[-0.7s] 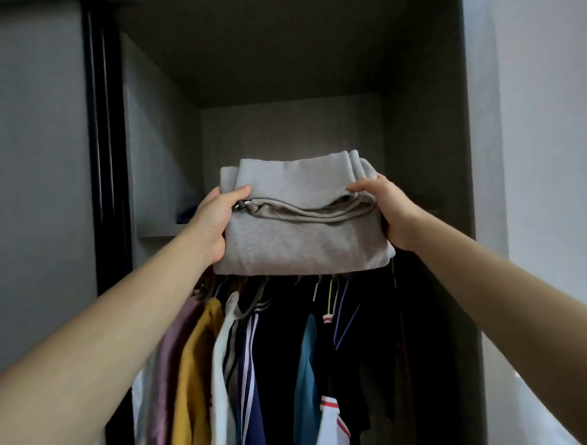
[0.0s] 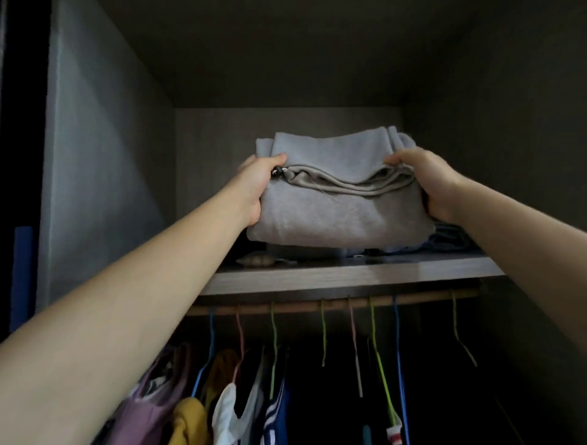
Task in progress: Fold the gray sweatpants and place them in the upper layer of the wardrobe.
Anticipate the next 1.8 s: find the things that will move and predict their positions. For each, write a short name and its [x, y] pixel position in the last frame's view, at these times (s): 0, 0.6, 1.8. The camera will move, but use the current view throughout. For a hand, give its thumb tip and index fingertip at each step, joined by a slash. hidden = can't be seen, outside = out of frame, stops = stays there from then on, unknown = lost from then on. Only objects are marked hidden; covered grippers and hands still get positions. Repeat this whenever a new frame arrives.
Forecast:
folded gray sweatpants: [338, 193] [409, 163] [398, 213]
left hand: [289, 158]/[286, 158] [369, 141]/[368, 141] [381, 204]/[378, 216]
right hand: [382, 161]/[383, 161] [449, 136]/[443, 128] [410, 199]/[408, 202]

